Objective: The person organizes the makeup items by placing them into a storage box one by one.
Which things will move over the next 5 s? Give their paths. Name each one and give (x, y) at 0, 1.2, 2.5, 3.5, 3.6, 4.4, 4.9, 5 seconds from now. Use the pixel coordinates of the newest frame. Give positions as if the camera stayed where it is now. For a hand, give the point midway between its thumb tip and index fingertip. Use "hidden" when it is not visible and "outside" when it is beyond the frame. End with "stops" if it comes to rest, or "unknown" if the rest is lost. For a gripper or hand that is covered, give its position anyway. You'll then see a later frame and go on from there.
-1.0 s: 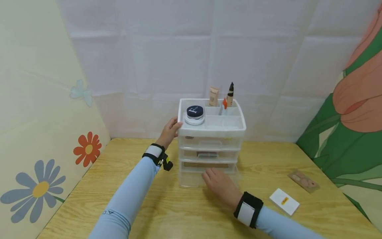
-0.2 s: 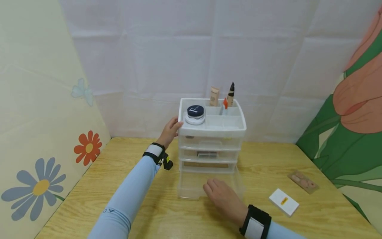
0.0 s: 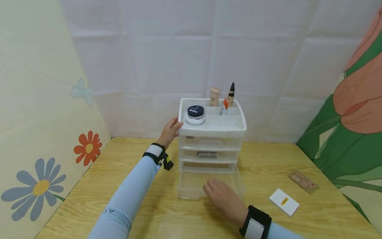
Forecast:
white box with yellow label: (284, 202) (284, 202) (283, 201) (280, 198) (278, 193) (246, 171) (222, 169) (218, 170)
right hand: (216, 191) (220, 199) (285, 199) (283, 198) (281, 193) (249, 172) (227, 170) (223, 171)

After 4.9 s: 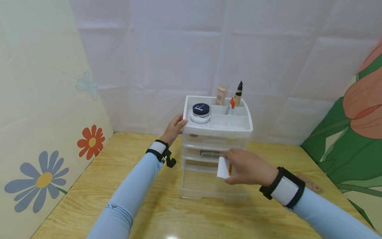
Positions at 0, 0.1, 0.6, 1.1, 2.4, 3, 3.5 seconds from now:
white box with yellow label: (228, 169) (224, 170) (203, 176) (196, 179) (189, 182) (193, 184) (193, 184)
right hand: (233, 171) (228, 172) (210, 179) (204, 182) (197, 184) (198, 178) (225, 171)

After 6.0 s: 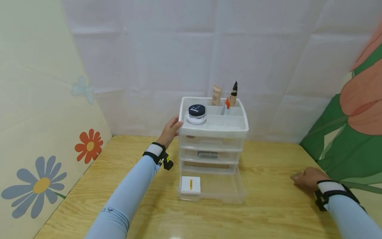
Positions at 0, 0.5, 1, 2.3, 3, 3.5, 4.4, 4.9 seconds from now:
tan makeup palette: (303, 179) (293, 177) (274, 174) (219, 176) (219, 182) (220, 184) (221, 185) (223, 184)
right hand: (308, 180) (297, 174) (277, 172) (229, 178) (228, 185) (228, 187) (227, 189) (225, 180)

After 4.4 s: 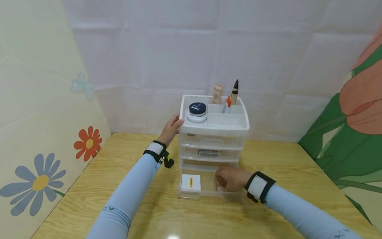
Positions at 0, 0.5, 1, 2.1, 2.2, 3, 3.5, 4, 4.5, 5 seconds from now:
clear plastic drawer: (212, 185) (212, 185) (212, 185) (212, 185) (212, 184) (211, 182) (210, 174) (209, 167) stops
right hand: (227, 188) (226, 179) (220, 187) (222, 192) (223, 192) (221, 185) (221, 175) (219, 167) (218, 163) (216, 162)

